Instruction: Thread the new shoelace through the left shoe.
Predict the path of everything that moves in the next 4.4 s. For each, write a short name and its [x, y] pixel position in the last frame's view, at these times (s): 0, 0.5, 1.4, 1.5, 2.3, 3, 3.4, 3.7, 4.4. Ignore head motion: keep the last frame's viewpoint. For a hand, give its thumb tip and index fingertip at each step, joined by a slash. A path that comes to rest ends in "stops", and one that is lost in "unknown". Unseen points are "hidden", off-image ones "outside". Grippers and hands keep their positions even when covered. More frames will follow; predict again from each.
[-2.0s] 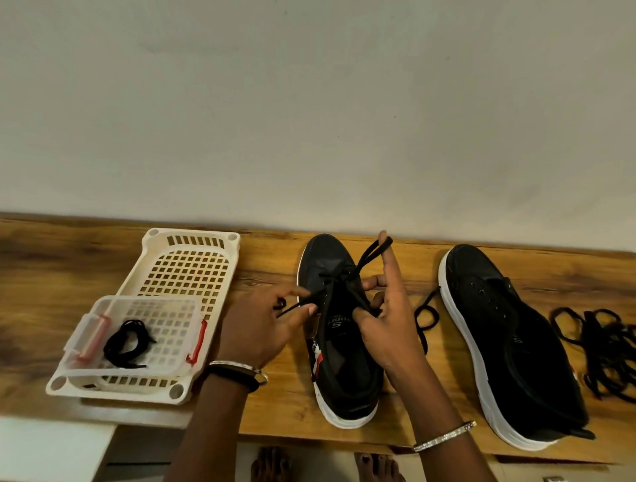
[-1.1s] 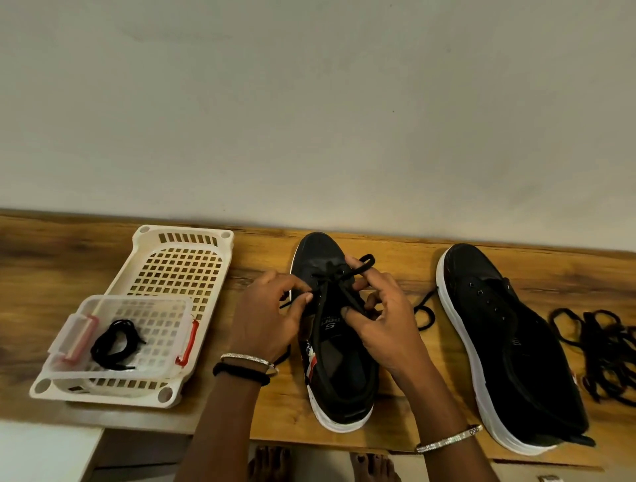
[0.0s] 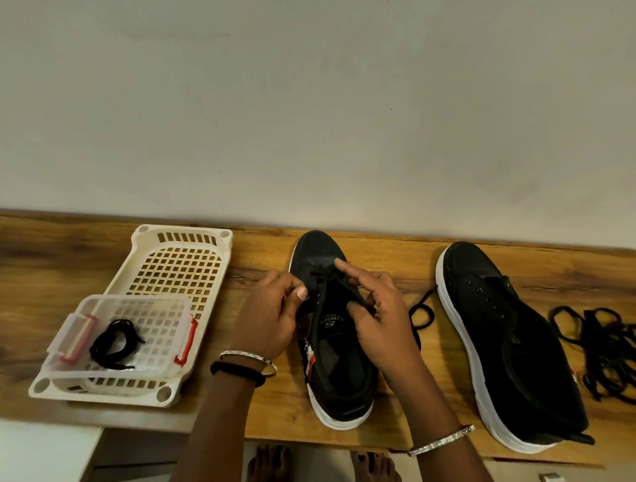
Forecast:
black shoelace: [320, 282] [305, 293] [322, 285] [323, 283] [320, 286] [329, 281] stops
left hand: [303, 286]/[304, 295] [287, 273]/[291, 298] [312, 284]/[319, 302] [306, 281]/[311, 302] [298, 293]/[292, 303] [318, 285]/[315, 290] [316, 281]/[316, 290] [314, 278]/[314, 290] [319, 287]/[318, 287]
right hand: [352, 303]/[338, 258] [353, 300]/[337, 267] [356, 306]/[335, 271] [356, 305]/[337, 270] [357, 310]/[337, 278] [338, 299]/[342, 276] [350, 283]/[340, 268] [345, 287]/[342, 286] [336, 284]/[334, 281]

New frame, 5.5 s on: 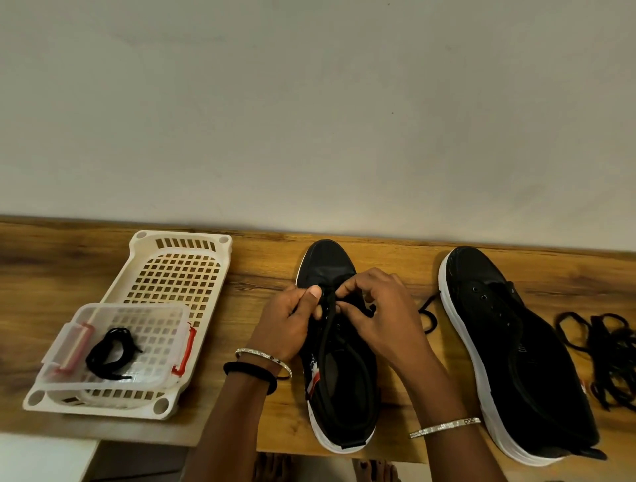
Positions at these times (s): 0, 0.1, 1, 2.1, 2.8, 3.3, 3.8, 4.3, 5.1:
black shoelace: [329, 292] [329, 292] [332, 287] [355, 299] [405, 273] [395, 267] [413, 288] [365, 249] [355, 263]
left hand: [317, 286]/[319, 319] [319, 284]/[320, 319] [312, 289]/[313, 311] [323, 300]/[335, 290] [312, 279]/[319, 274] [315, 266]/[319, 266] [320, 274]/[315, 254] [350, 283]/[351, 280] [353, 335]/[327, 307]
right hand: [332, 303]/[335, 294] [335, 298]/[336, 295] [353, 294]/[347, 286] [363, 307]/[365, 318] [439, 259]/[430, 244] [434, 271]/[423, 262] [480, 252]/[475, 218] [370, 263]/[393, 220] [364, 290]/[362, 282]

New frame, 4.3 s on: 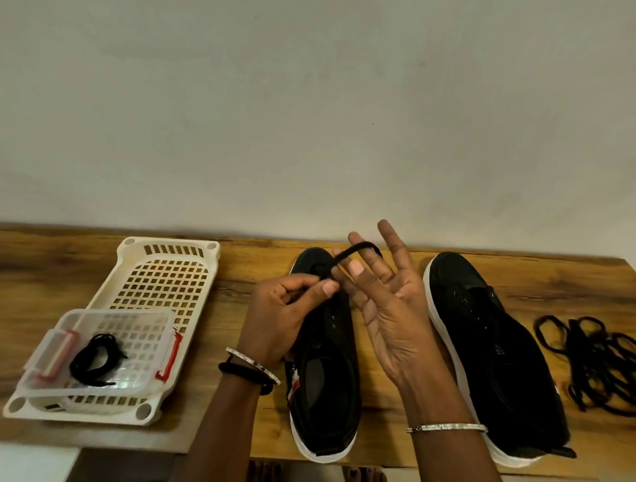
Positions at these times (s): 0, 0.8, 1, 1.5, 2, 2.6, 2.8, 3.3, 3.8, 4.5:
black shoelace: [346, 254] [337, 268] [334, 270] [332, 275] [336, 274] [304, 296] [292, 304] [281, 305] [273, 327] [274, 325]
left hand: [331, 287]/[333, 285] [334, 338]/[310, 312] [318, 333]/[309, 314] [307, 314]/[308, 306] [301, 305]/[309, 305] [253, 273]/[264, 278] [242, 263]/[247, 276] [250, 259]/[255, 285] [295, 311]/[292, 316] [303, 321]/[301, 311]
right hand: [350, 268]/[374, 226] [346, 294]/[344, 287] [339, 293]/[335, 290] [331, 293]/[330, 292] [321, 297]/[324, 306] [321, 315]/[326, 262] [320, 312]/[342, 249] [318, 315]/[337, 251] [319, 316]/[339, 257] [313, 326]/[334, 264]

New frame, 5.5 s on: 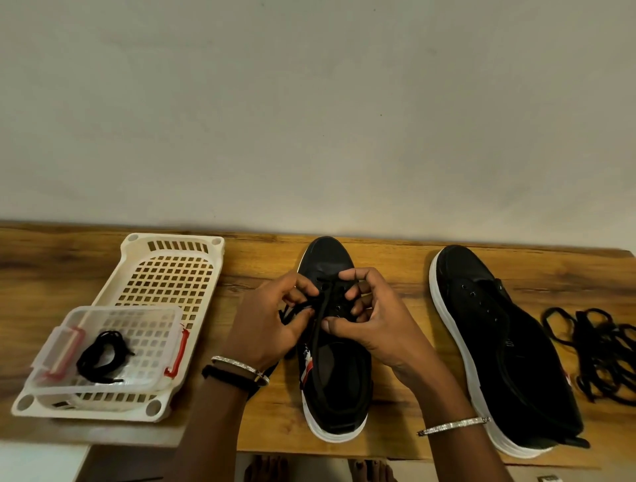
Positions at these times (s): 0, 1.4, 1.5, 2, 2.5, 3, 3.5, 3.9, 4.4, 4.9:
black shoelace: [294, 311] [318, 297] [317, 296] [297, 301] [297, 299] [320, 272] [347, 267] [332, 290] [329, 277] [332, 281]
left hand: [313, 312]/[317, 293] [310, 301]/[311, 315] [307, 301]/[307, 324] [302, 305]/[296, 283] [287, 259]/[315, 263] [294, 280]/[291, 276] [269, 285]/[271, 290] [326, 291]/[350, 253] [298, 271]/[320, 264] [318, 269]/[337, 246]
right hand: [324, 323]/[340, 276] [325, 323]/[340, 282] [326, 322]/[341, 281] [325, 336]/[338, 282] [316, 291]/[319, 295] [365, 258]/[363, 289] [502, 243]/[494, 241] [346, 277]/[337, 307] [360, 272]/[349, 299] [343, 282]/[344, 284]

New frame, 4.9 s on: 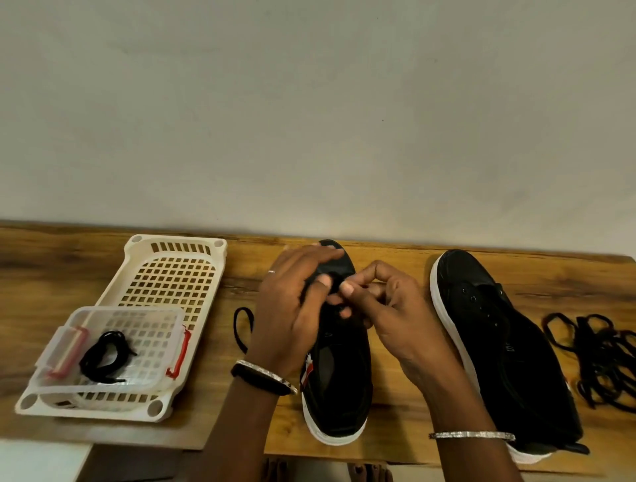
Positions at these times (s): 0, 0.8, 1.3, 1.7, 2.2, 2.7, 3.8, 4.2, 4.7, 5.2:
black shoelace: [333, 284] [317, 298] [267, 322] [273, 324] [333, 296] [342, 297] [343, 295] [343, 292] [346, 296] [337, 290]
left hand: [320, 272]/[339, 250] [312, 267]/[322, 263] [237, 238]/[236, 229] [271, 261]/[278, 241] [330, 300]/[334, 291] [332, 295]/[333, 292] [338, 297]/[336, 288] [338, 307]/[331, 283] [325, 304]/[313, 265] [332, 303]/[290, 252]
right hand: [344, 285]/[345, 287] [320, 345]/[338, 311] [318, 295]/[319, 290] [333, 311]/[344, 291] [337, 309]/[332, 308] [357, 298]/[338, 304] [349, 296]/[341, 296] [371, 282]/[355, 290] [395, 262]/[393, 263] [363, 290]/[360, 299]

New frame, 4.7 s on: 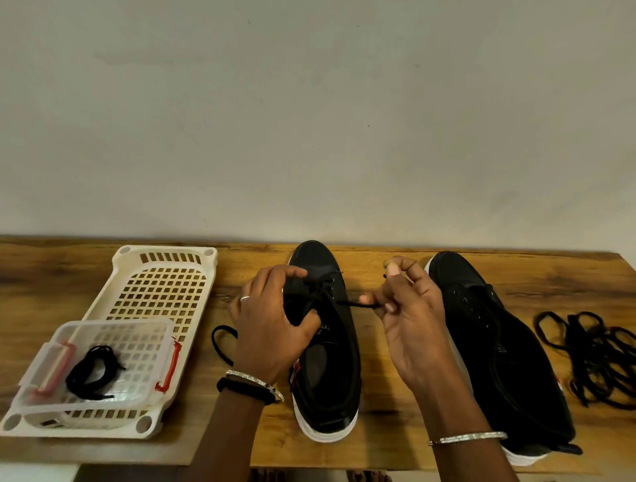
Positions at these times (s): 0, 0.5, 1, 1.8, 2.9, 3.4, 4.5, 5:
black shoelace: [338, 302] [329, 297] [346, 308] [355, 309] [365, 299] [343, 306] [345, 302] [334, 300]
left hand: [317, 311]/[304, 272] [324, 310]/[281, 259] [326, 313]/[277, 265] [324, 311]/[293, 276] [319, 311]/[300, 276] [315, 311]/[309, 273] [322, 304]/[311, 286] [291, 295]/[291, 306]
right hand: [385, 267]/[383, 267] [355, 295]/[352, 304] [382, 283]/[390, 284] [420, 271]/[425, 287] [405, 294]/[401, 298] [354, 298]/[353, 312] [362, 301]/[357, 310] [363, 300]/[356, 308]

